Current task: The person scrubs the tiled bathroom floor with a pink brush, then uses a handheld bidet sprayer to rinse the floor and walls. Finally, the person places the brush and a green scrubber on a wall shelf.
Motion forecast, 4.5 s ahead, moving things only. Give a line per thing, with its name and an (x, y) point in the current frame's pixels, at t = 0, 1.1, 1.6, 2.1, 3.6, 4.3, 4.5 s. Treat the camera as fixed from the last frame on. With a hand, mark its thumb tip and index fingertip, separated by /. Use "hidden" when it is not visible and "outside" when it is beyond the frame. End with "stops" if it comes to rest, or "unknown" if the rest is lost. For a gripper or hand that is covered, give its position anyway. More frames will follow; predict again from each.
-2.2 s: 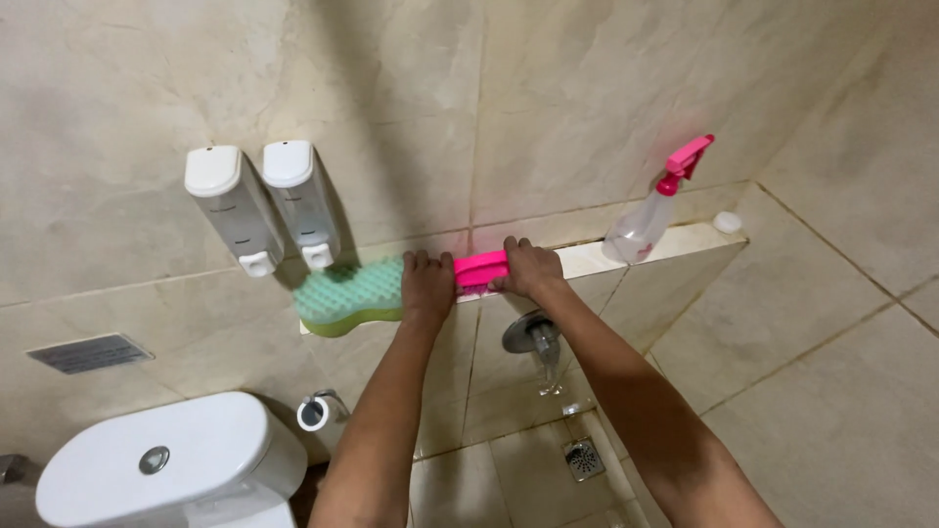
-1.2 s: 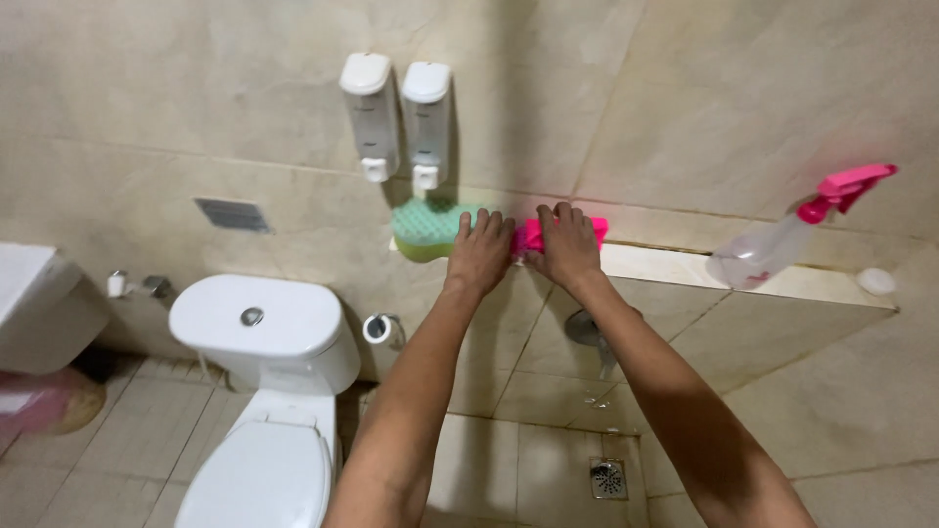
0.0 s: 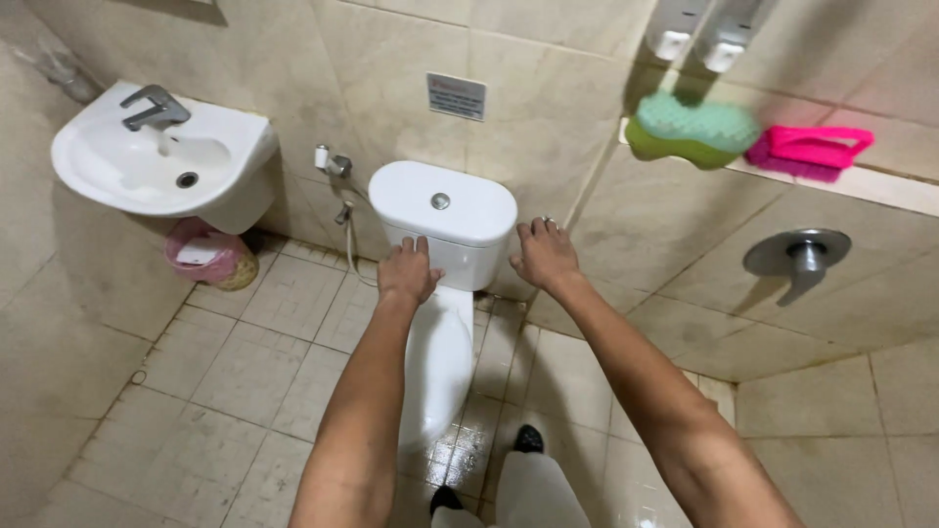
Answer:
white handheld bidet sprayer: (321, 160) (321, 160) (385, 188) (397, 193) (666, 491) outside outside
left hand: (443, 274)/(418, 243) (386, 243)/(357, 221) (389, 209)/(372, 207) (399, 218)/(385, 215) (644, 436)/(645, 392) outside outside
right hand: (514, 259)/(525, 229) (434, 250)/(436, 230) (469, 243)/(476, 225) (439, 243)/(445, 219) (591, 396)/(597, 391) outside outside

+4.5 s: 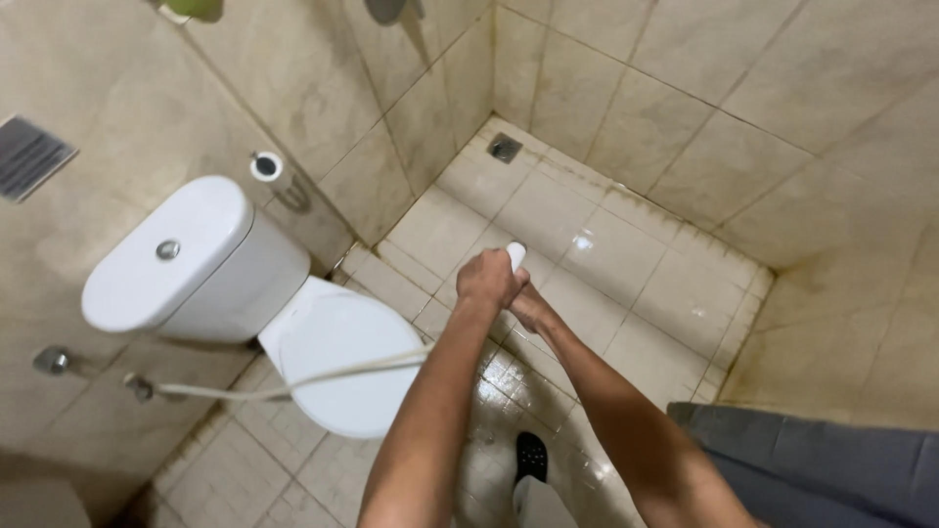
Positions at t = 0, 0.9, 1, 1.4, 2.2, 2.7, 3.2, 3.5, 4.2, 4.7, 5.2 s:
white handheld bidet sprayer: (515, 260) (499, 381) (503, 387) (511, 417) (487, 485) (481, 502) (487, 506) (473, 503) (450, 491) (435, 492) (460, 503)
left hand: (522, 274)/(503, 271) (507, 396)/(489, 385) (510, 397)/(493, 388) (507, 432)/(497, 414) (473, 499)/(471, 482) (468, 523)/(467, 504) outside/(469, 501) outside/(455, 495) (442, 527)/(439, 506) outside/(422, 510) outside/(449, 502)
right hand: (479, 286)/(483, 280) (476, 394)/(484, 391) (475, 400)/(488, 389) (500, 417)/(503, 422) (478, 478)/(477, 480) (472, 490)/(476, 493) (480, 488)/(484, 494) (466, 491)/(469, 495) (448, 479)/(451, 481) (436, 478)/(437, 484) (455, 492)/(457, 497)

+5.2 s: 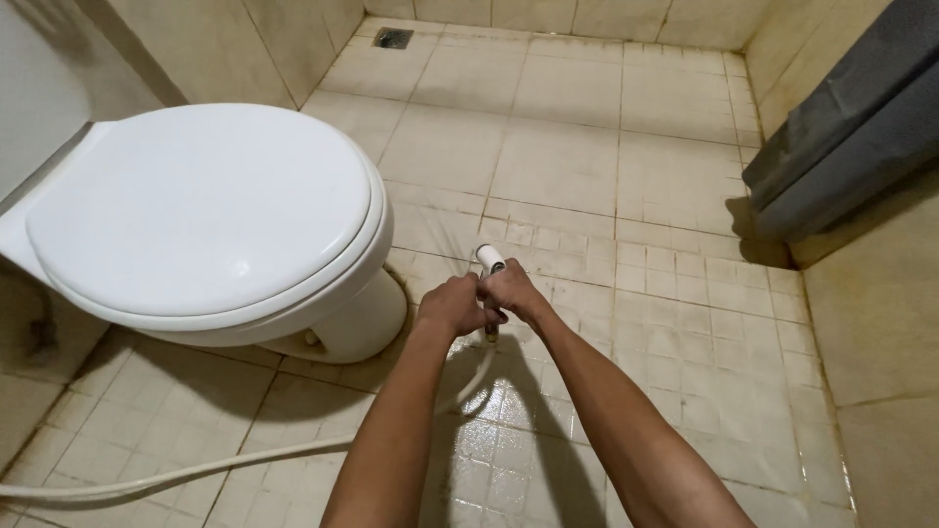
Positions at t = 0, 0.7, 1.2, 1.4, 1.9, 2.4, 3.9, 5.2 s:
white handheld bidet sprayer: (493, 264) (527, 299) (589, 319) (610, 330) (690, 360) (753, 376) (681, 291) (659, 280)
left hand: (501, 325)/(477, 298) (528, 365)/(506, 332) (581, 383)/(564, 356) (599, 393)/(578, 363) (663, 403)/(649, 385) (718, 422)/(702, 396) (632, 331)/(642, 310) (615, 323)/(620, 303)
right hand: (479, 284)/(485, 291) (514, 321)/(519, 330) (570, 342)/(573, 353) (592, 359)/(593, 362) (665, 370)/(660, 379) (719, 380)/(715, 390) (652, 299)/(652, 312) (633, 290)/(633, 304)

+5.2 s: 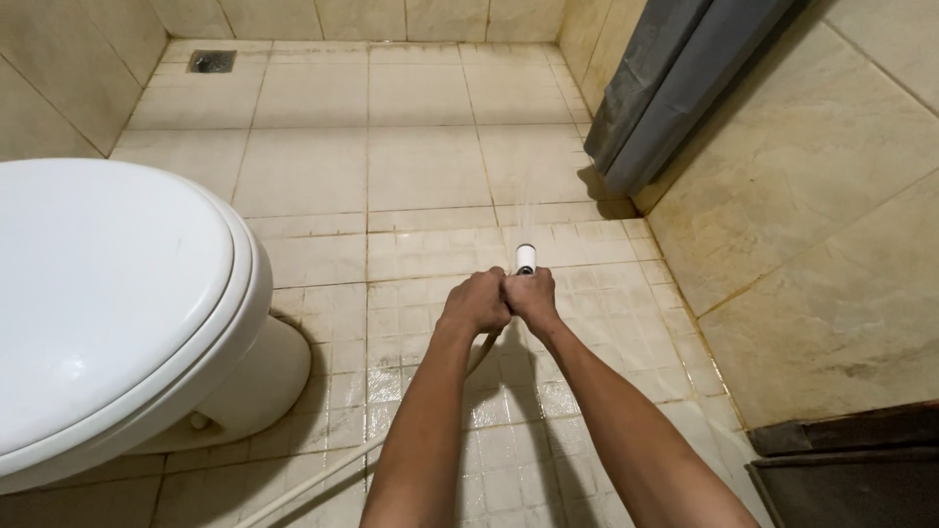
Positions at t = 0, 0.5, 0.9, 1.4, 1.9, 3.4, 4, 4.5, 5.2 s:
white handheld bidet sprayer: (525, 264) (486, 265) (431, 266) (383, 275) (346, 288) (383, 261) (387, 275) (373, 297) (356, 368)
left hand: (498, 314)/(498, 295) (469, 321)/(463, 299) (426, 324)/(415, 302) (391, 331)/(375, 309) (370, 339)/(345, 324) (394, 317)/(377, 300) (394, 334)/(375, 315) (391, 348)/(364, 334) (394, 413)/(365, 411)
right hand: (508, 279)/(512, 291) (470, 285)/(474, 294) (424, 282)/(430, 293) (379, 298)/(391, 301) (347, 307)/(360, 313) (378, 283)/(382, 288) (381, 292)/(390, 302) (371, 315)/(379, 322) (363, 383)/(370, 387)

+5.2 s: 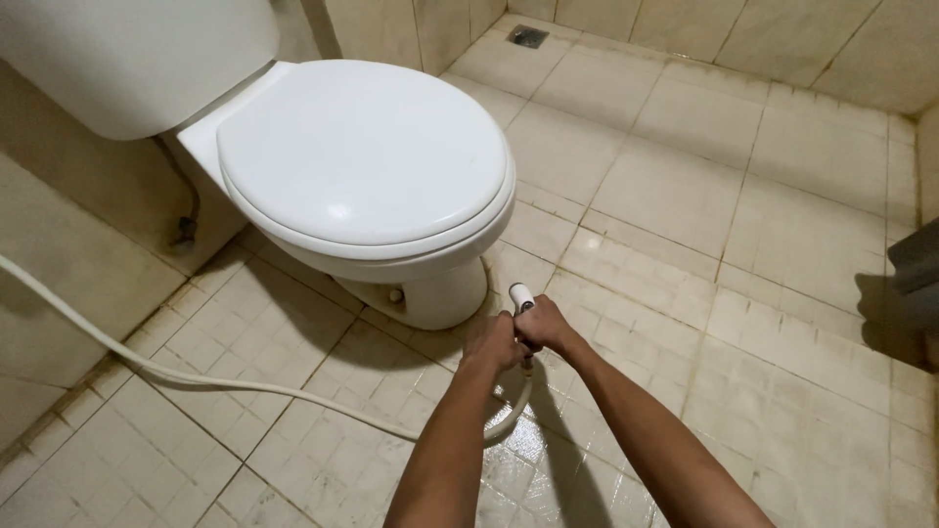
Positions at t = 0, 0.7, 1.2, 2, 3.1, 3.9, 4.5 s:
white handheld bidet sprayer: (524, 302) (574, 319) (646, 344) (795, 458) (837, 455) (774, 372) (746, 336)
left hand: (538, 354)/(514, 338) (577, 368)/(554, 346) (633, 395)/(613, 365) (745, 494)/(736, 462) (772, 485)/(772, 450) (705, 395)/(720, 374) (681, 359)/(699, 339)
right hand: (518, 320)/(521, 327) (565, 336)/(567, 345) (627, 360)/(625, 371) (756, 456)/(751, 466) (786, 445)/(783, 462) (735, 370)/(730, 387) (714, 335)/(710, 356)

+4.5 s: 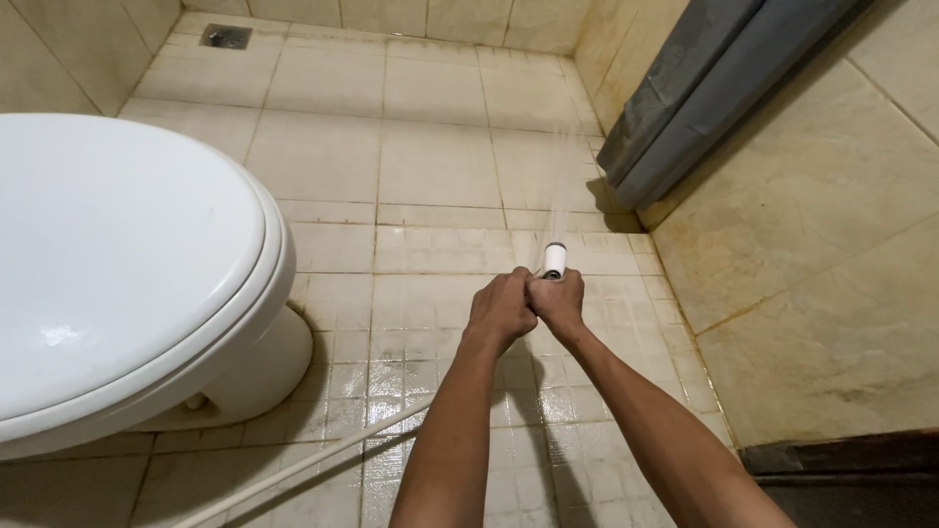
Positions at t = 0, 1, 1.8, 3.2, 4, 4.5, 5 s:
white handheld bidet sprayer: (555, 265) (410, 250) (362, 262) (398, 260) (375, 242) outside hidden
left hand: (522, 310)/(527, 286) (412, 299)/(401, 275) (377, 314)/(362, 291) (414, 309)/(389, 295) (378, 302)/(358, 283) outside unknown
right hand: (534, 275)/(539, 293) (399, 270)/(406, 279) (357, 284)/(367, 289) (392, 280)/(402, 290) (360, 274)/(371, 286) outside/(112, 6) outside

